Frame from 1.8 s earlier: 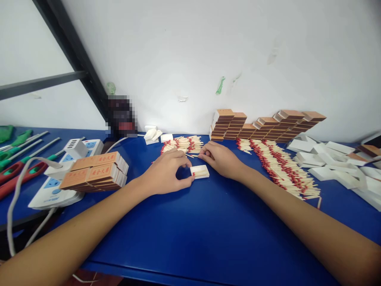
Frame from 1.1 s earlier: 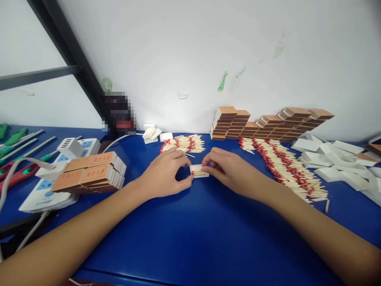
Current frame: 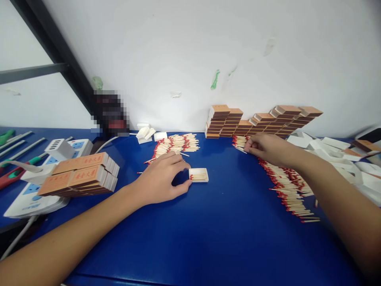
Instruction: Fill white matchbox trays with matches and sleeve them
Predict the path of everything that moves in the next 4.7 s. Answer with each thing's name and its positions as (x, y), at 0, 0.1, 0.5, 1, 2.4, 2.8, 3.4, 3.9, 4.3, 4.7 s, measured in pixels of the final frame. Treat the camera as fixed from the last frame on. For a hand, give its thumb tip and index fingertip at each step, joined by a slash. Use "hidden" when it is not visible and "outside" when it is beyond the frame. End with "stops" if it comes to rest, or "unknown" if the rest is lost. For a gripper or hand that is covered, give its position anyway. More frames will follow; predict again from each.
red-tipped match: (242, 150) (241, 151) (238, 148) (236, 155) (238, 163) (238, 163) (238, 163) hidden hidden hidden
left hand: (191, 180)/(191, 172) (191, 180)/(191, 172) (191, 180)/(191, 172) (191, 180)/(193, 172) (190, 179)/(192, 170) (191, 178)/(193, 170) (192, 180)/(194, 173) (192, 180)/(195, 173) (194, 180)/(199, 172) (195, 181)/(200, 173)
right hand: (247, 148)/(249, 152) (247, 148)/(250, 152) (245, 151)/(247, 154) (235, 151)/(240, 156) unknown

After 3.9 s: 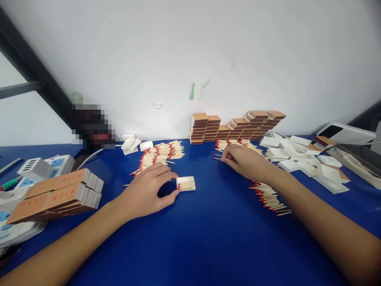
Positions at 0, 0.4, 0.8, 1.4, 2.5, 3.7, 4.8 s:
red-tipped match: hidden hidden hidden hidden (208, 176) (206, 176) (195, 179)
red-tipped match: (218, 159) (219, 156) (217, 157) (207, 169) (208, 174) (206, 175) (195, 178)
right hand: (224, 158)/(226, 162) (222, 155)/(225, 159) (221, 155)/(224, 159) (211, 167)/(213, 171) (210, 176)/(215, 177) (212, 174)/(215, 179) (203, 178)/(204, 181)

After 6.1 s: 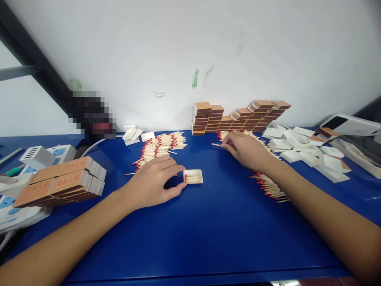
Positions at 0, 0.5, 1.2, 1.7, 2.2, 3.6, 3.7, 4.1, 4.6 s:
red-tipped match: (217, 145) (192, 174) hidden hidden hidden hidden hidden hidden hidden
red-tipped match: hidden hidden (224, 143) (191, 172) hidden hidden hidden hidden hidden
red-tipped match: hidden hidden hidden hidden hidden hidden hidden (225, 140) (205, 152)
right hand: (225, 144)/(225, 148) (200, 172)/(201, 174) (229, 142)/(230, 145) (198, 169)/(199, 173) (229, 140)/(229, 142) (210, 156)/(210, 157) (221, 145)/(220, 146) (228, 140)/(228, 142) (210, 152)/(212, 154)

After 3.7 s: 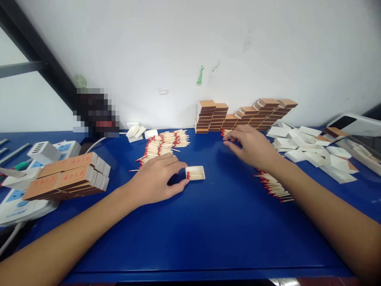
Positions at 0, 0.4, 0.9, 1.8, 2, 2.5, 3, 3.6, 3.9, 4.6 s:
red-tipped match: hidden (228, 138) (209, 150) hidden hidden hidden hidden hidden hidden hidden
red-tipped match: hidden hidden hidden (227, 137) (227, 138) (222, 142) (217, 151) (217, 151) (216, 150) (202, 158)
red-tipped match: hidden hidden hidden hidden hidden (222, 140) (217, 143) (217, 144) (215, 149) (202, 157)
right hand: (224, 143)/(223, 144) (231, 138)/(231, 140) (213, 150)/(215, 152) (231, 138)/(229, 139) (231, 138)/(229, 139) (224, 141)/(227, 144) (221, 145)/(223, 147) (219, 142)/(222, 147) (218, 146)/(221, 150) (206, 156)/(207, 160)

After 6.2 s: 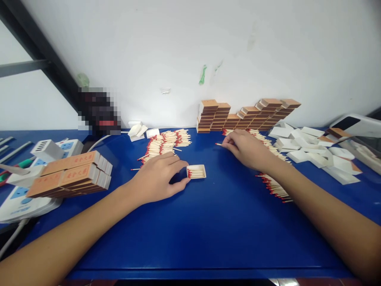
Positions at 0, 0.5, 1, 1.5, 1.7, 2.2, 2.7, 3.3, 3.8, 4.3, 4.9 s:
red-tipped match: (220, 145) (196, 170) hidden hidden hidden hidden hidden hidden hidden hidden hidden
red-tipped match: hidden hidden (228, 136) (227, 138) (227, 137) (227, 137) (209, 152) (197, 171) hidden hidden hidden
right hand: (225, 144)/(225, 148) (213, 154)/(213, 157) (233, 136)/(232, 137) (231, 137)/(232, 139) (231, 137)/(232, 139) (229, 137)/(229, 139) (211, 150)/(214, 153) (222, 139)/(221, 140) (228, 137)/(226, 138) (223, 139)/(221, 140) (223, 138)/(227, 143)

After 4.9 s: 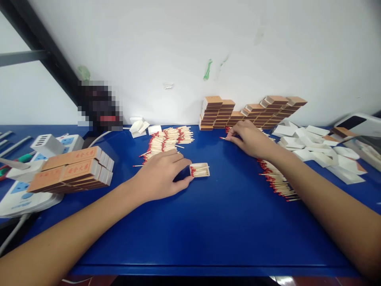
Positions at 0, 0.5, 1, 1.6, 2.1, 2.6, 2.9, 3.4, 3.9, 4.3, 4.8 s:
red-tipped match: (225, 138) (198, 165) (198, 168) hidden hidden hidden hidden hidden hidden hidden hidden
red-tipped match: hidden hidden hidden hidden hidden (230, 133) (228, 136) (227, 139) (202, 157) hidden hidden
right hand: (226, 137)/(230, 141) (201, 165)/(204, 169) (203, 166)/(205, 170) (235, 133)/(232, 133) (233, 134)/(229, 133) (233, 134)/(230, 134) (231, 135)/(231, 137) (227, 137)/(232, 141) (205, 155)/(209, 159) (208, 153)/(209, 155) (236, 135)/(234, 135)

